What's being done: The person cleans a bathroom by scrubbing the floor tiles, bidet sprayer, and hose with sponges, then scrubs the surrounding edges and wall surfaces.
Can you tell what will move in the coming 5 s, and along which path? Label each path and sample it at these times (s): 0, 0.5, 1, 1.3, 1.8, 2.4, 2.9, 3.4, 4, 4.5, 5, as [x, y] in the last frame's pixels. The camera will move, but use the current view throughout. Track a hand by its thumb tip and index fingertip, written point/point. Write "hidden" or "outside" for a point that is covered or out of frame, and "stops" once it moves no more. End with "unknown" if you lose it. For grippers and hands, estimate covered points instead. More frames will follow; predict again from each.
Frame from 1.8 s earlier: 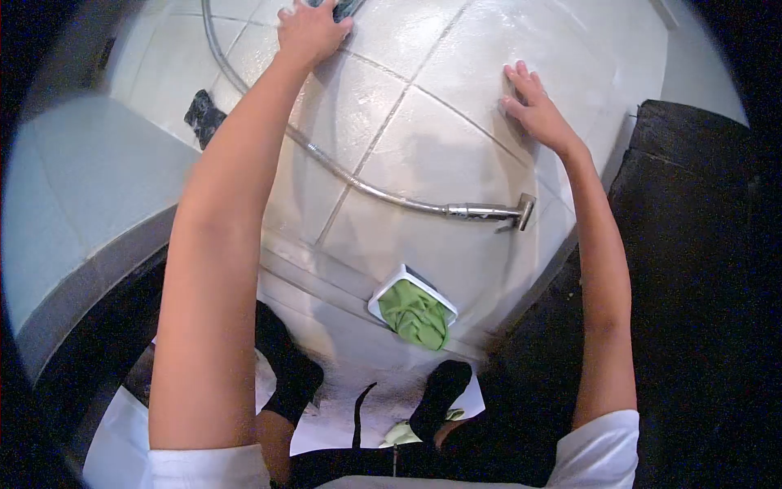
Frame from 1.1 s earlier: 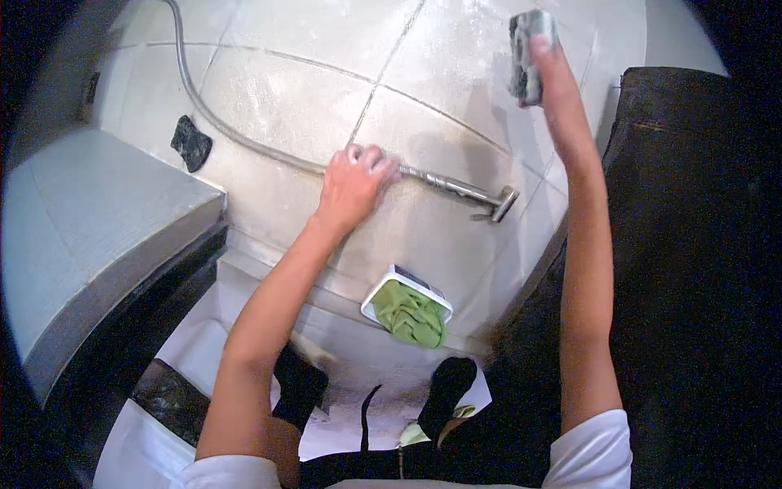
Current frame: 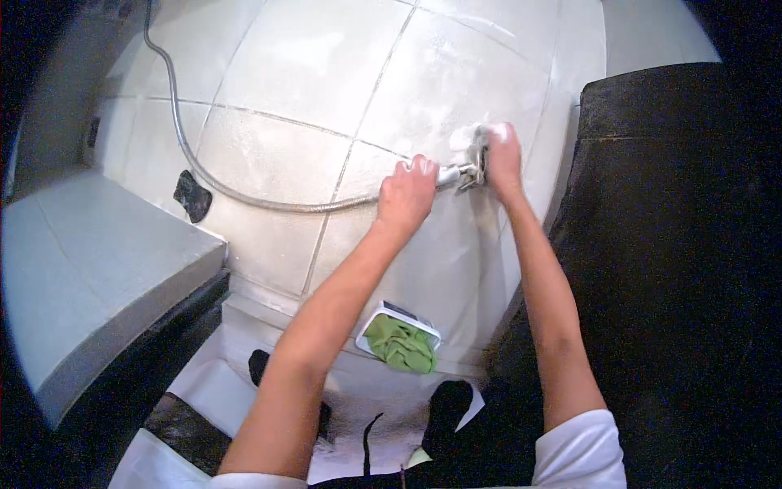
green soapy sponge: [485, 152] [486, 141] [353, 116] [360, 107] [347, 110] [340, 145] [291, 182] [295, 209] [313, 178] [407, 99] [479, 115]
chrome bidet sprayer with hose: [450, 176] [438, 169] [325, 134] [316, 149] [336, 139] [257, 74] [103, 174] [68, 300] [79, 382] [76, 326] [290, 103]
left hand: [431, 191]/[424, 171] [429, 186]/[414, 175] [351, 167]/[359, 198] [342, 173]/[344, 199] [344, 150]/[364, 147] [282, 92]/[313, 101] [181, 114]/[214, 160] [151, 168]/[192, 214] [142, 271]/[177, 312] [158, 224]/[174, 250] [313, 105]/[288, 111]
right hand: [477, 136]/[483, 128] [489, 124]/[474, 118] [351, 105]/[346, 62] [341, 85]/[338, 90] [338, 137]/[371, 80] [331, 161]/[347, 130] [287, 206]/[292, 152] [291, 227]/[290, 188] [322, 186]/[302, 171] [398, 116]/[404, 84] [469, 133]/[469, 106]

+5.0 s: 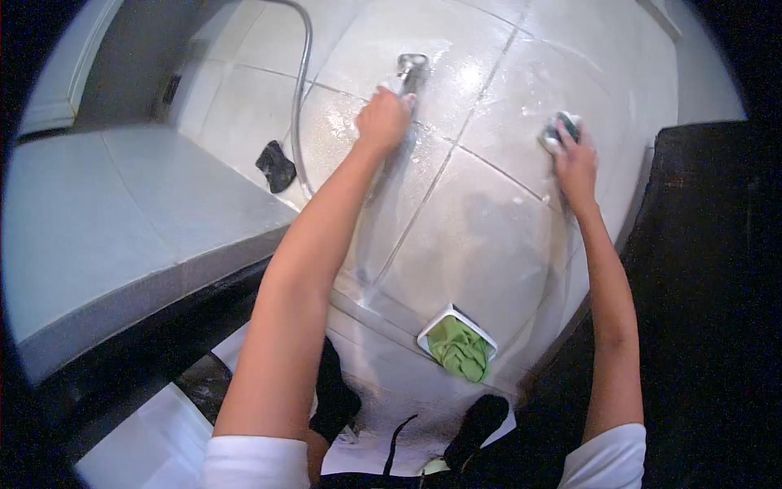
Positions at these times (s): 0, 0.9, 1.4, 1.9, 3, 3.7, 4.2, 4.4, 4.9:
green soapy sponge: [561, 132] [579, 129] [423, 113] [536, 130] stops
black scouring pad: [275, 166] [380, 131] [325, 177] [390, 192] [314, 69] [397, 151] [367, 226] [327, 220] [314, 229]
chrome bidet sprayer with hose: [408, 83] [380, 34] stops
left hand: [414, 98]/[386, 101] [409, 165]/[386, 135] [352, 219]/[339, 189] [392, 217]/[382, 188] [321, 89]/[313, 73] [410, 189]/[389, 157] [399, 246]/[346, 227] [375, 224]/[324, 231] [349, 236]/[317, 235]
right hand: [551, 148]/[552, 122] [568, 139]/[582, 116] [419, 154]/[419, 132] [527, 152]/[533, 122] [533, 151]/[539, 118] stops

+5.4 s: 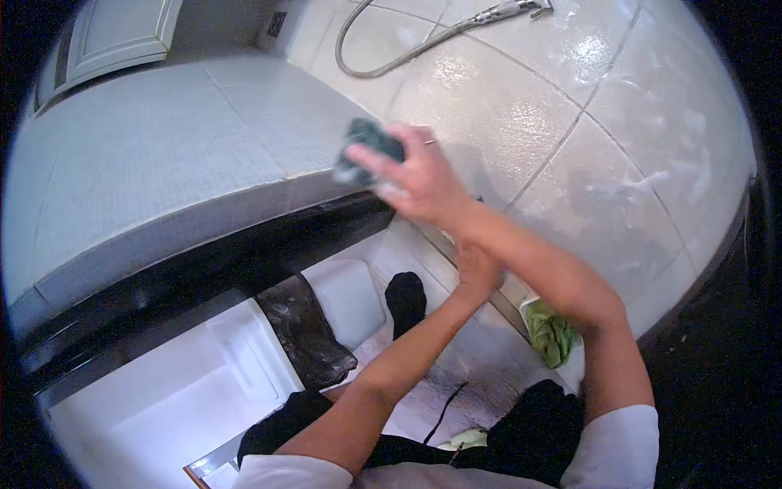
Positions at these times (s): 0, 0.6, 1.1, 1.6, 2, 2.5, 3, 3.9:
green soapy sponge: [369, 152] [236, 202] [273, 131] hidden [25, 289] [107, 178] hidden hidden
black scouring pad: [470, 210] [470, 210] hidden hidden hidden [248, 336] [140, 327] [207, 364]
left hand: [504, 248]/[485, 215] [507, 237]/[481, 205] [508, 239]/[499, 212] [516, 239]/[511, 214] [492, 241]/[494, 215] [243, 379]/[246, 347] [155, 355]/[121, 324] [228, 386]/[218, 372]
right hand: [396, 181]/[373, 149] [267, 210]/[235, 214] [284, 139]/[265, 124] unknown

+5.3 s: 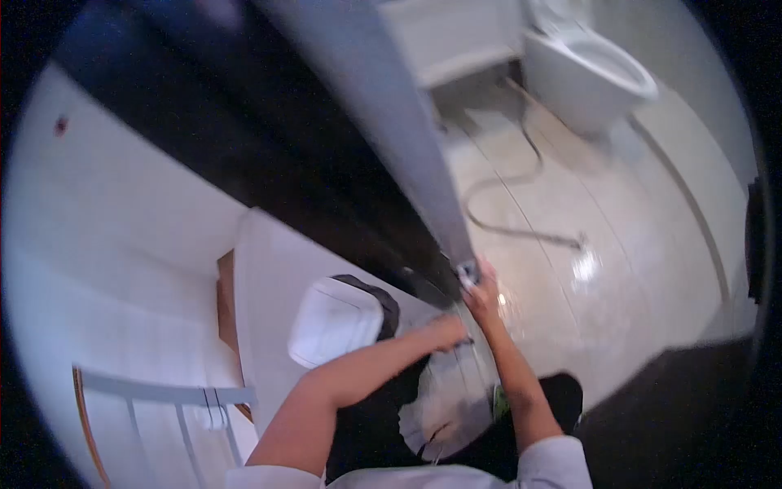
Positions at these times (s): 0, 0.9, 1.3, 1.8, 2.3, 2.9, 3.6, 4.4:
green soapy sponge: [468, 273] [479, 279] [543, 281] [555, 314] [495, 291] [511, 291] [484, 303] [468, 312]
black scouring pad: [462, 339] [483, 328] [490, 286] [479, 288] [477, 295] [481, 317] [488, 344] [496, 341]
left hand: [445, 348]/[451, 342] [473, 336]/[480, 328] [484, 306]/[490, 297] [469, 308]/[471, 299] [466, 315]/[473, 304] [480, 327]/[482, 313] [490, 358]/[492, 345] [490, 375]/[493, 358]
right hand: [466, 284]/[462, 270] [477, 285]/[481, 277] [538, 290]/[539, 283] [549, 319]/[552, 311] [486, 298]/[485, 295] [508, 300]/[511, 295] [485, 313]/[488, 308] [462, 312]/[464, 316]

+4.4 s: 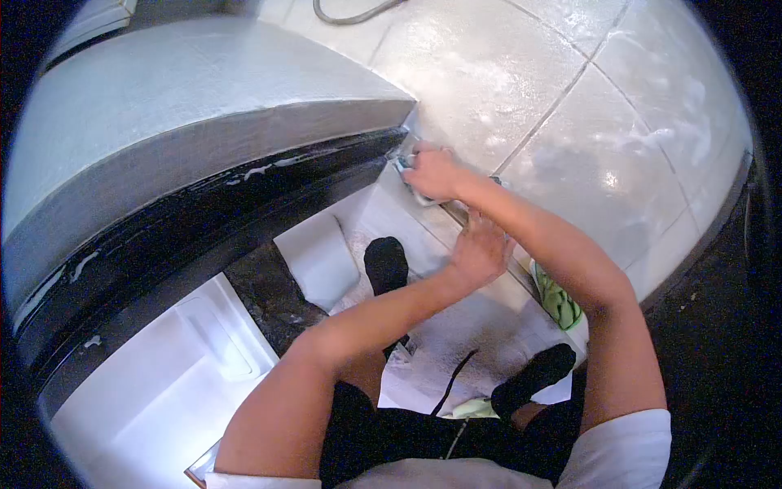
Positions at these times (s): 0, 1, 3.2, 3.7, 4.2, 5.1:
green soapy sponge: [412, 167] [400, 146] hidden [618, 273] [619, 267] [610, 184]
black scouring pad: [491, 187] [491, 188] hidden [463, 225] [463, 225] [463, 125]
left hand: [508, 251]/[503, 217] [510, 237]/[497, 194] unknown
right hand: [399, 177]/[413, 177] [414, 153]/[415, 148] unknown

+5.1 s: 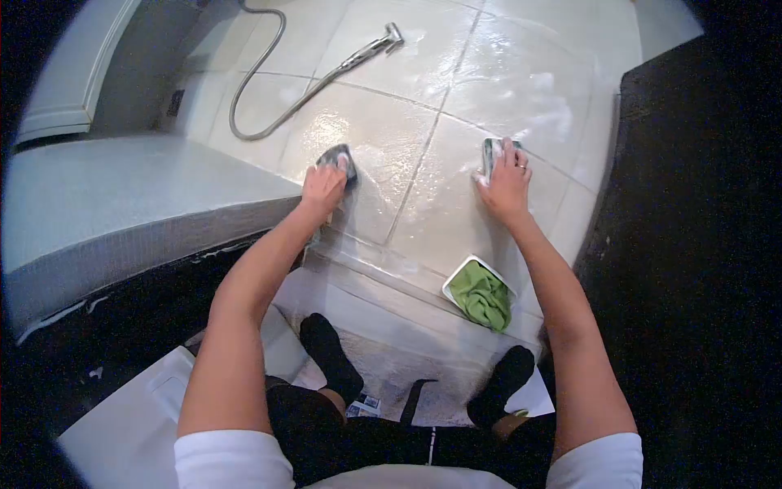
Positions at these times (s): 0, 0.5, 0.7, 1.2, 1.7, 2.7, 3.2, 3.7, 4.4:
green soapy sponge: [499, 159] [426, 173] [429, 155] [419, 148] [482, 178] [443, 180] [443, 180] hidden hidden
black scouring pad: [337, 167] [342, 179] [335, 167] [352, 216] [354, 230] [358, 261] [358, 261] [358, 261] hidden
left hand: [338, 180]/[339, 159] [340, 193]/[345, 173] [337, 181]/[336, 166] [375, 223]/[373, 219] [362, 227]/[365, 214] [354, 110]/[368, 100] unknown
right hand: [480, 176]/[497, 145] [442, 198]/[424, 177] [430, 180]/[426, 162] [430, 178]/[429, 144] [476, 164]/[491, 144] [417, 68]/[462, 26] unknown

